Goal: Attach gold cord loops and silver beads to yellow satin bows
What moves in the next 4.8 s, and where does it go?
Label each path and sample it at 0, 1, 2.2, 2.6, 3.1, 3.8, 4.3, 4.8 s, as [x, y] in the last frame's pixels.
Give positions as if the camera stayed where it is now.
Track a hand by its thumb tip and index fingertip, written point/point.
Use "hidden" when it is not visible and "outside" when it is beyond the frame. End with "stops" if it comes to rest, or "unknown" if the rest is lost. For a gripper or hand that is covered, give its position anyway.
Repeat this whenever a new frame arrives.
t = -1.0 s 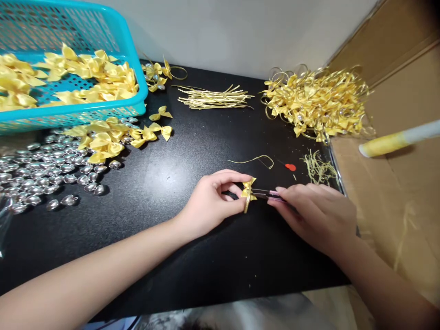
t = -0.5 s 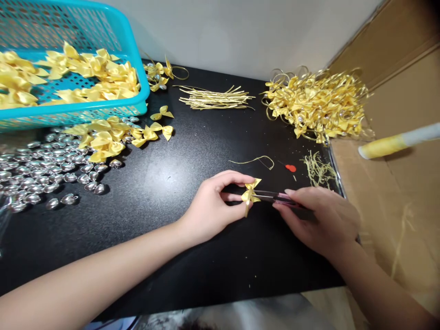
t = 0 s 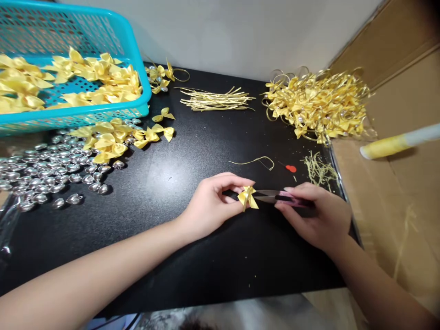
pink thread snips: [278, 197] [275, 201] [272, 201] [272, 202] [272, 202] [274, 202] [274, 203] [272, 209]
right hand: [275, 203]/[283, 195] [272, 203]/[280, 198] [271, 203]/[276, 201] [270, 203]/[277, 201] [269, 204]/[275, 202] [270, 204]/[277, 199] [271, 204]/[278, 202] [271, 209]/[275, 212]

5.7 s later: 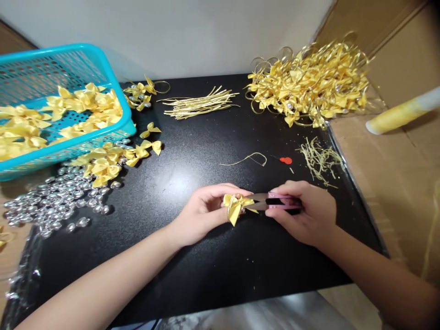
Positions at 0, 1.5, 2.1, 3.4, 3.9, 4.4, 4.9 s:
pink thread snips: [274, 202] [271, 205] [268, 203] [343, 146] [345, 145] [346, 155] [353, 158]
yellow satin bow with gold loop and silver bead: [235, 205] [234, 206] [237, 205] [240, 201] [227, 188] [239, 199] [239, 198]
left hand: [245, 214]/[251, 198] [232, 201]/[254, 199] [237, 198]/[256, 198] [242, 204]/[258, 190] [237, 195]/[240, 175] [249, 210]/[252, 185] [249, 209]/[254, 187]
right hand: [265, 207]/[273, 199] [261, 209]/[272, 204] [258, 208]/[270, 201] [319, 155]/[338, 148] [337, 155]/[354, 153] [312, 161]/[323, 155] [252, 188]/[251, 195]

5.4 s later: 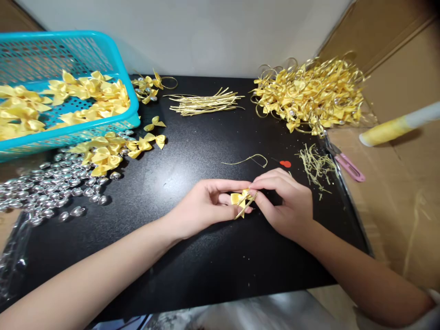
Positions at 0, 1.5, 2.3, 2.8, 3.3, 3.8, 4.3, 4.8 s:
yellow satin bow with gold loop and silver bead: [243, 199] [240, 189] [241, 181] [248, 175] [242, 182] stops
left hand: [247, 212]/[256, 187] [237, 200]/[256, 180] [237, 190]/[232, 165] [226, 172]/[227, 163] [237, 183]/[237, 177] [240, 186]/[236, 180] [241, 188]/[238, 185] [240, 188]/[238, 185]
right hand: [254, 187]/[250, 193] [253, 204]/[247, 205] [250, 180]/[250, 180] [261, 174]/[261, 179] [252, 179]/[256, 180] [242, 186]/[244, 190] stops

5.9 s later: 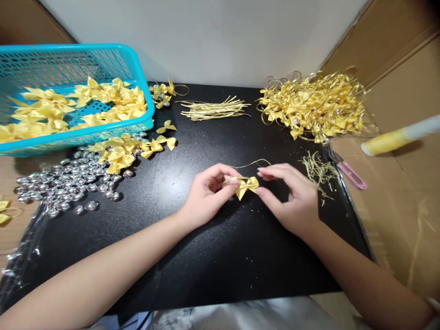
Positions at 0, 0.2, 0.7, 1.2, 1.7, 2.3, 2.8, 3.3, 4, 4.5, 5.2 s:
yellow satin bow with gold loop and silver bead: [247, 186] [247, 188] [248, 188] [251, 181] [265, 165] [257, 207] [270, 302] [320, 141] [303, 70] hidden hidden
left hand: [242, 184]/[239, 182] [245, 190]/[242, 186] [246, 188]/[241, 182] [240, 188]/[239, 184] [245, 191]/[245, 186] [245, 192]/[244, 197] [241, 189]/[239, 196] [240, 186]/[238, 195] [238, 186]/[236, 196] [237, 185]/[236, 195] [155, 159]/[150, 156]
right hand: [258, 183]/[260, 178] [252, 188]/[252, 187] [255, 187]/[256, 185] [269, 184]/[264, 189] [285, 167]/[283, 174] [279, 134]/[281, 137] [270, 285]/[262, 263] [325, 125]/[331, 129] [312, 50]/[314, 51] [287, 68]/[293, 70] [331, 178]/[330, 179]

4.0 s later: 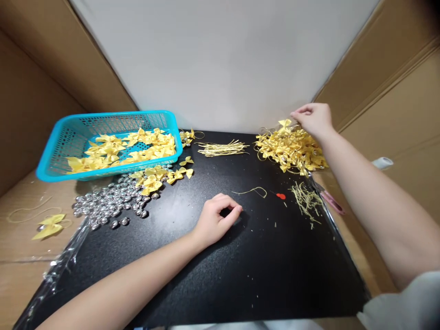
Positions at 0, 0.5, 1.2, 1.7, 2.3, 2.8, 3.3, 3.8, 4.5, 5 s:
plain yellow satin bow: [175, 177] [175, 177] [175, 177] [195, 176] [243, 207] [236, 211] [217, 200] [199, 191] stops
piece of gold cord: [253, 190] [253, 190] [253, 190] [253, 190] [253, 190] [253, 190] [233, 193] [242, 194] [243, 206] [251, 206]
left hand: [241, 208]/[239, 216] [240, 207]/[239, 216] [177, 185]/[173, 182] [197, 185]/[198, 184] [247, 211]/[242, 208] [240, 214]/[244, 205] [223, 194]/[224, 194] [246, 193]/[245, 201] [239, 208]/[225, 217] [247, 211]/[248, 210]
right hand: [288, 116]/[290, 117] [274, 123]/[278, 125] [310, 202]/[309, 203] [312, 183]/[312, 184] [256, 202]/[257, 202] [263, 211]/[265, 214] [239, 196]/[241, 195] [236, 183]/[239, 189] [245, 209]/[245, 212] [257, 205]/[258, 211]

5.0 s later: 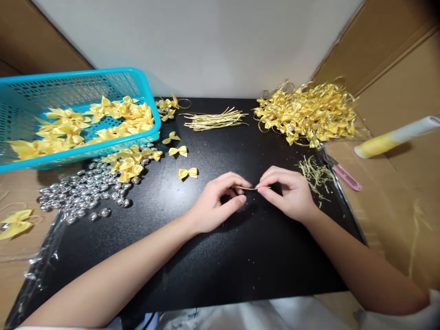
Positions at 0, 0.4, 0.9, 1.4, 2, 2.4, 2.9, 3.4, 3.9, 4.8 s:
piece of gold cord: [250, 189] [251, 190] [248, 185] [247, 186] [245, 187] [248, 188] [247, 187] [241, 188] [239, 182] [241, 186]
left hand: [245, 195]/[247, 194] [250, 188]/[250, 202] [248, 186]/[250, 184] [250, 194]/[250, 199] [245, 185]/[247, 184] [247, 190]/[249, 191] [244, 191]/[245, 196] [240, 187]/[240, 194] [235, 180]/[235, 188] [238, 187]/[234, 200]
right hand: [258, 188]/[259, 194] [254, 190]/[253, 197] [253, 189]/[250, 194] [249, 184]/[244, 179] [248, 187]/[249, 194] [252, 187]/[254, 195] [250, 186]/[250, 189] [238, 189]/[244, 190] [242, 185]/[244, 188] [244, 183]/[247, 187]

